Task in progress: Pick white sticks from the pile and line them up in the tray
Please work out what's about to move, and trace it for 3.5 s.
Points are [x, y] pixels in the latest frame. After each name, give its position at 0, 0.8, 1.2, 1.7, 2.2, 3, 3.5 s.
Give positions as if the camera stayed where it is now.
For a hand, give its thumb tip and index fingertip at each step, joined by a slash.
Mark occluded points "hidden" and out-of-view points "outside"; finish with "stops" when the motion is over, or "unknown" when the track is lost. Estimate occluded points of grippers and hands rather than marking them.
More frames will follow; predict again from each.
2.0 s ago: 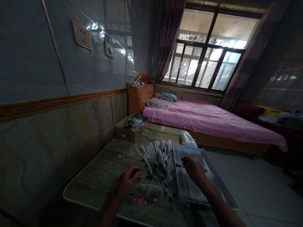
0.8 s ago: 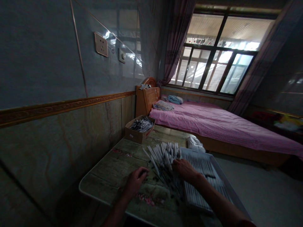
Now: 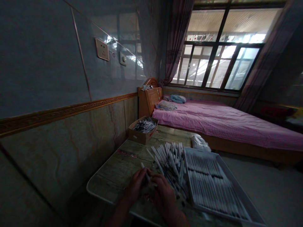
white pen-like stick: [147, 175] [144, 168] [143, 167] [143, 168] [146, 169] [146, 170] [150, 168]
left hand: [145, 167]/[148, 172] [146, 167]/[145, 167] [145, 166]/[143, 167] [144, 164]/[142, 168] [148, 168]/[146, 168] [138, 166]/[138, 165] [145, 167]/[141, 166]
right hand: [157, 187]/[150, 182] [169, 180]/[165, 177] [171, 181]/[167, 178] [167, 183]/[162, 181] [164, 179]/[158, 176] [155, 179]/[152, 181] [159, 171]/[157, 170]

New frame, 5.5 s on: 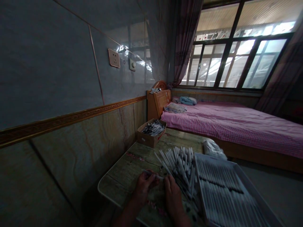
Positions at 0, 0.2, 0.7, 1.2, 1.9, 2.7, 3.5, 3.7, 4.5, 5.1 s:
white pen-like stick: [158, 177] [158, 178] [158, 178] [159, 178] [158, 179] [182, 169] [180, 166] [177, 165] [158, 171] [159, 172]
left hand: [156, 175]/[151, 173] [157, 176]/[152, 174] [157, 175]/[153, 173] [157, 175]/[153, 173] [158, 175]/[154, 174] [180, 163]/[180, 162] unknown
right hand: [167, 180]/[162, 185] [168, 181]/[163, 184] [167, 182]/[162, 185] [166, 180]/[163, 186] [164, 181]/[162, 188] [184, 178]/[176, 177] [183, 178]/[176, 176] [181, 177]/[174, 175] [167, 179]/[163, 178] [167, 182]/[163, 178]

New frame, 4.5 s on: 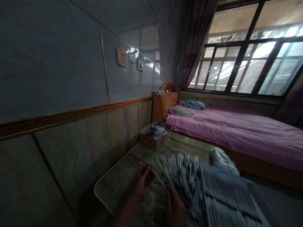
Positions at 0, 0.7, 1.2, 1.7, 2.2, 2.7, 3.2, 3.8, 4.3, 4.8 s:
white pen-like stick: [159, 179] [159, 181] [161, 181] [171, 180] [258, 197] [257, 199] hidden hidden hidden hidden
left hand: [151, 167]/[148, 167] [153, 169]/[152, 169] [153, 169]/[153, 168] [152, 165]/[154, 163] [155, 171]/[155, 166] [155, 171]/[155, 166] [164, 179]/[162, 176] [162, 177]/[162, 176] [163, 177]/[163, 176] [161, 176]/[163, 174]
right hand: [168, 191]/[164, 188] [168, 194]/[164, 188] [169, 191]/[163, 190] [175, 192]/[170, 196] [267, 210]/[264, 215] [265, 210]/[261, 212] [213, 201]/[208, 200] [177, 187]/[174, 187] [167, 188]/[166, 188] [184, 199]/[181, 197]

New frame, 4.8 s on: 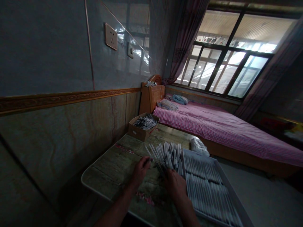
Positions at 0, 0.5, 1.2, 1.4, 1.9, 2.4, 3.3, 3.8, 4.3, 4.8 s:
white pen-like stick: [150, 160] [153, 163] [153, 164] [153, 164] [153, 164] [159, 170] [150, 161] [155, 164] [157, 166] [162, 171]
left hand: [151, 161]/[152, 159] [153, 164]/[155, 162] [154, 164]/[155, 163] [154, 165]/[155, 163] [154, 165]/[155, 163] [158, 171]/[161, 170] [151, 164]/[153, 160] [153, 166]/[156, 164] [153, 169]/[158, 167] [157, 172]/[161, 172]
right hand: [169, 177]/[167, 176] [171, 175]/[167, 175] [177, 176]/[172, 176] [178, 176]/[172, 176] [180, 177]/[174, 176] [182, 176]/[175, 177] [175, 204]/[166, 200] [168, 179]/[161, 176] [169, 178]/[165, 177] [171, 176]/[169, 174]

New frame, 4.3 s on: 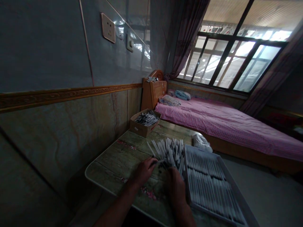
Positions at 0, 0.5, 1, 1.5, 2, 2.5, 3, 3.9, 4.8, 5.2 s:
white pen-like stick: [158, 162] [163, 167] [163, 169] [163, 170] [164, 168] [164, 168] [163, 169] [164, 171] [162, 164] [160, 168]
left hand: [154, 165]/[159, 163] [158, 168]/[162, 167] [158, 169]/[162, 169] [159, 169]/[162, 170] [158, 168]/[162, 168] [158, 169]/[162, 169] [159, 169]/[162, 170] [161, 171]/[162, 172] [152, 157]/[151, 154] [156, 160]/[155, 162]
right hand: [170, 174]/[167, 172] [172, 172]/[170, 170] [172, 173]/[168, 171] [172, 173]/[168, 169] [172, 172]/[169, 169] [171, 172]/[168, 169] [171, 172]/[167, 169] [171, 172]/[168, 178] [173, 173]/[169, 170] [169, 174]/[166, 183]

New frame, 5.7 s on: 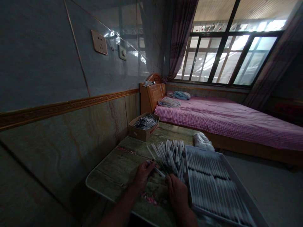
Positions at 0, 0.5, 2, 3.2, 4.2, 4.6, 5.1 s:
white pen-like stick: [159, 171] [158, 171] [167, 165] [171, 163] [170, 162] [160, 165] [158, 169]
left hand: [155, 163]/[154, 166] [155, 163]/[155, 166] [157, 175]/[162, 172] [175, 161]/[180, 160] [171, 159]/[169, 154] [150, 163]/[148, 160] [148, 165]/[146, 162]
right hand: [168, 177]/[167, 185] [168, 177]/[167, 184] [175, 174]/[171, 173] [178, 175]/[172, 174] [177, 174]/[172, 174] [171, 174]/[167, 173] [169, 176]/[165, 175]

